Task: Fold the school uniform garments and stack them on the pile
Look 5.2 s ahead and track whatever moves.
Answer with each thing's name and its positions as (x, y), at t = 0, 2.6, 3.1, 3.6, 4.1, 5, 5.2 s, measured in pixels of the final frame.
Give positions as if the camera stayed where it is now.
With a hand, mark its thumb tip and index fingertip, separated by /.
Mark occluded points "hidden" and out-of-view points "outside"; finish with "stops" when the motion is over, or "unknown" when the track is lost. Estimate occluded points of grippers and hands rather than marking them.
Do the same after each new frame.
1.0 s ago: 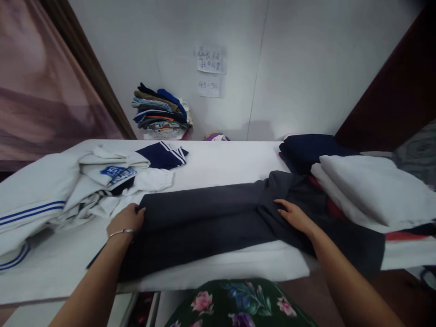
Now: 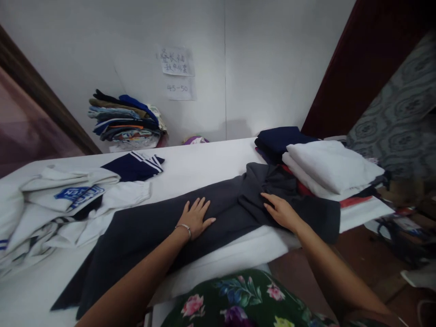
dark gray uniform garment: (215, 216) (195, 225) (202, 214) (203, 218) (204, 215) (205, 210) (200, 223)
right hand: (267, 204)/(261, 194) (249, 161)/(251, 160) (256, 172)/(259, 174) (259, 173)/(260, 175) (258, 176)/(260, 176) (242, 185)/(245, 177) (242, 185)/(245, 177)

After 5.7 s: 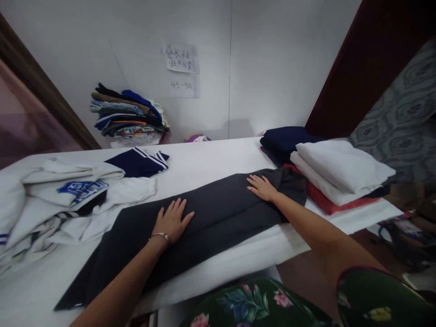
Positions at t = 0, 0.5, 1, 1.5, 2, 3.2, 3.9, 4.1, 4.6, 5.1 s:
dark gray uniform garment: (208, 220) (208, 220) (208, 220) (208, 220) (219, 226) (225, 229) (212, 219) (205, 221) (207, 213) (205, 215)
left hand: (191, 213)/(185, 201) (192, 213)/(185, 201) (194, 211)/(187, 200) (192, 213)/(183, 203) (131, 231)/(111, 234) (147, 233)/(117, 215) unknown
right hand: (248, 188)/(246, 180) (256, 180)/(257, 174) (245, 176)/(246, 169) (235, 191)/(232, 184) (237, 191)/(234, 184) (237, 191)/(235, 184) (214, 210)/(210, 198) (213, 210)/(210, 197) (273, 188)/(274, 177) (292, 193)/(288, 188)

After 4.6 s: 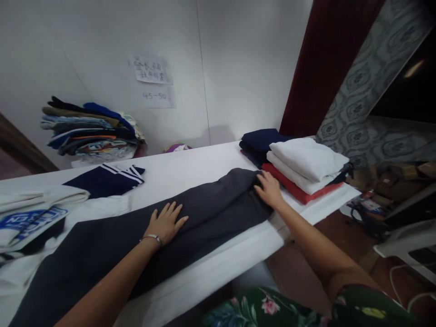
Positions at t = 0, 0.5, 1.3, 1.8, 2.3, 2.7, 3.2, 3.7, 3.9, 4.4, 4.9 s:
dark gray uniform garment: (187, 223) (188, 226) (188, 222) (183, 227) (183, 227) (192, 226) (193, 227) (197, 228) (193, 230) stops
left hand: (185, 218)/(182, 206) (185, 220)/(182, 207) (186, 224)/(183, 210) (188, 224)/(185, 211) (186, 228)/(182, 214) (177, 211)/(176, 208) (167, 199)/(166, 201) (167, 209)/(162, 212) (165, 208)/(160, 211) (160, 222)/(155, 213) (140, 235)/(134, 226)
right hand: (254, 187)/(254, 178) (272, 190)/(268, 186) (238, 183)/(241, 177) (230, 180)/(233, 173) (223, 194)/(223, 186) (223, 190)/(222, 182) (225, 188)/(223, 183) (227, 191)/(226, 186) stops

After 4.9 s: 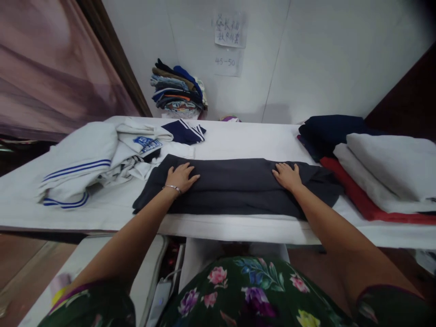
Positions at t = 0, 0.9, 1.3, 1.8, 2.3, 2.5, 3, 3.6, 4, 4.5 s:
left hand: (199, 175)/(195, 167) (184, 173)/(179, 166) (183, 172)/(177, 165) (176, 168)/(168, 163) (233, 177)/(232, 167) (234, 180)/(233, 171) (244, 202)/(248, 181) (244, 202)/(250, 189) (244, 205)/(250, 189) (247, 208)/(251, 190)
right hand: (274, 170)/(275, 166) (273, 171)/(274, 167) (260, 167)/(260, 159) (258, 170)/(256, 164) (289, 168)/(292, 161) (289, 169)/(292, 161) (316, 211)/(315, 188) (321, 205)/(305, 193) (283, 185)/(278, 171) (266, 182)/(267, 171)

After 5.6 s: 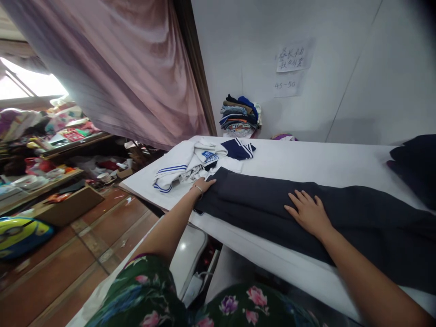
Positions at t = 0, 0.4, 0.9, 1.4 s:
left hand: (216, 181)/(207, 181) (221, 182)/(215, 187) (221, 169)/(216, 172) (219, 185)/(215, 183)

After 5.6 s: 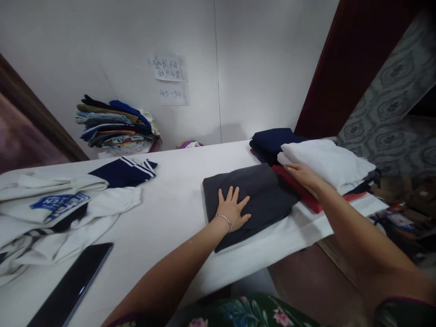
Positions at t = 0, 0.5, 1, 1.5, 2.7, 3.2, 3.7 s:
left hand: (251, 216)/(249, 198) (227, 185)/(222, 181) (223, 182)/(220, 178) (239, 241)/(240, 227) (211, 177)/(211, 179) (213, 177)/(211, 175) (243, 199)/(236, 187)
right hand: (285, 162)/(283, 164) (265, 177)/(264, 173) (270, 185)/(277, 173) (275, 184)/(278, 179) (264, 164)/(265, 163) (264, 166)/(264, 169) (249, 176)/(249, 172)

